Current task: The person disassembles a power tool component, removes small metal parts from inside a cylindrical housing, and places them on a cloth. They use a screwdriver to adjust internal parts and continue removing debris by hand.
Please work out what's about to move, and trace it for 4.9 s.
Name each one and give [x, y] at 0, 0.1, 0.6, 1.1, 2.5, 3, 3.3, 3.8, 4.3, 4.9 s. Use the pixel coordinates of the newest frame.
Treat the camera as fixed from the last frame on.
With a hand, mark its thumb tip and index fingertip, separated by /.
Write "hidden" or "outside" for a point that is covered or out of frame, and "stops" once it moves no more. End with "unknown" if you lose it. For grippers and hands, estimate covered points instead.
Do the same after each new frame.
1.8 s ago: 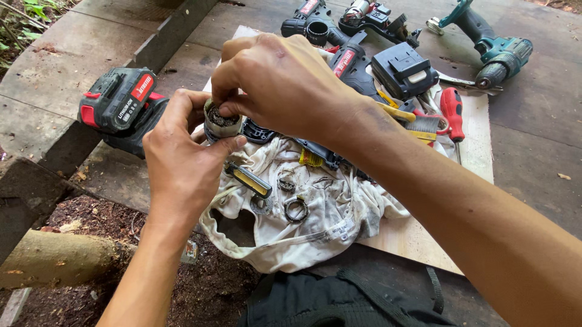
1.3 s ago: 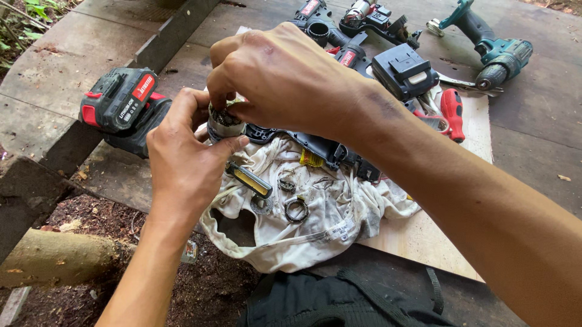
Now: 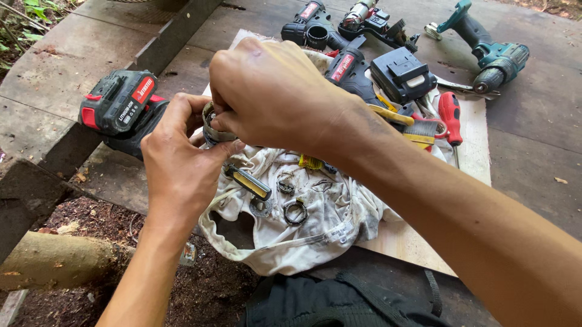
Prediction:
right hand: [225, 122]/[239, 109] [223, 122]/[232, 109] [232, 114]/[222, 99] [223, 119]/[234, 98] [223, 115]/[214, 104] [221, 109]/[214, 103] [225, 110]/[222, 98] [229, 106]/[237, 99] [238, 106]/[227, 96] [234, 101]/[227, 96]

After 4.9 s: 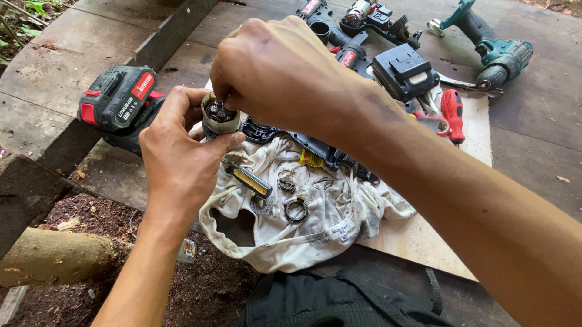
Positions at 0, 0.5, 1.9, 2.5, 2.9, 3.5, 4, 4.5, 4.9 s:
right hand: [235, 100]/[228, 94] [229, 113]/[215, 100] [235, 97]/[232, 89] [236, 112]/[223, 92] [243, 105]/[234, 88] [238, 106]/[236, 96] [229, 115]/[216, 98] [237, 106]/[219, 94] [234, 102]/[226, 90]

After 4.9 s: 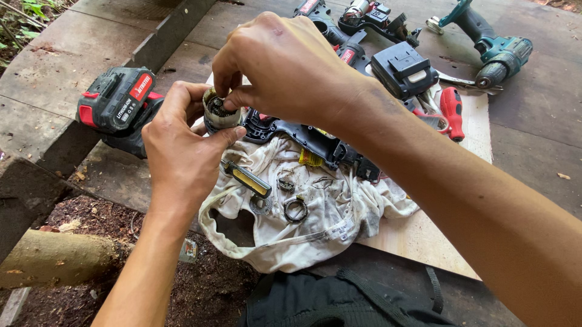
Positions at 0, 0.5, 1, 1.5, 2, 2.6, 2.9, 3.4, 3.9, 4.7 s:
right hand: [233, 104]/[224, 91] [236, 103]/[221, 86] [230, 112]/[220, 89] [227, 111]/[216, 90] [233, 106]/[231, 89] [221, 107]/[209, 98] [229, 99]/[222, 90] [221, 101]/[217, 93] [220, 102]/[220, 93] [239, 101]/[227, 95]

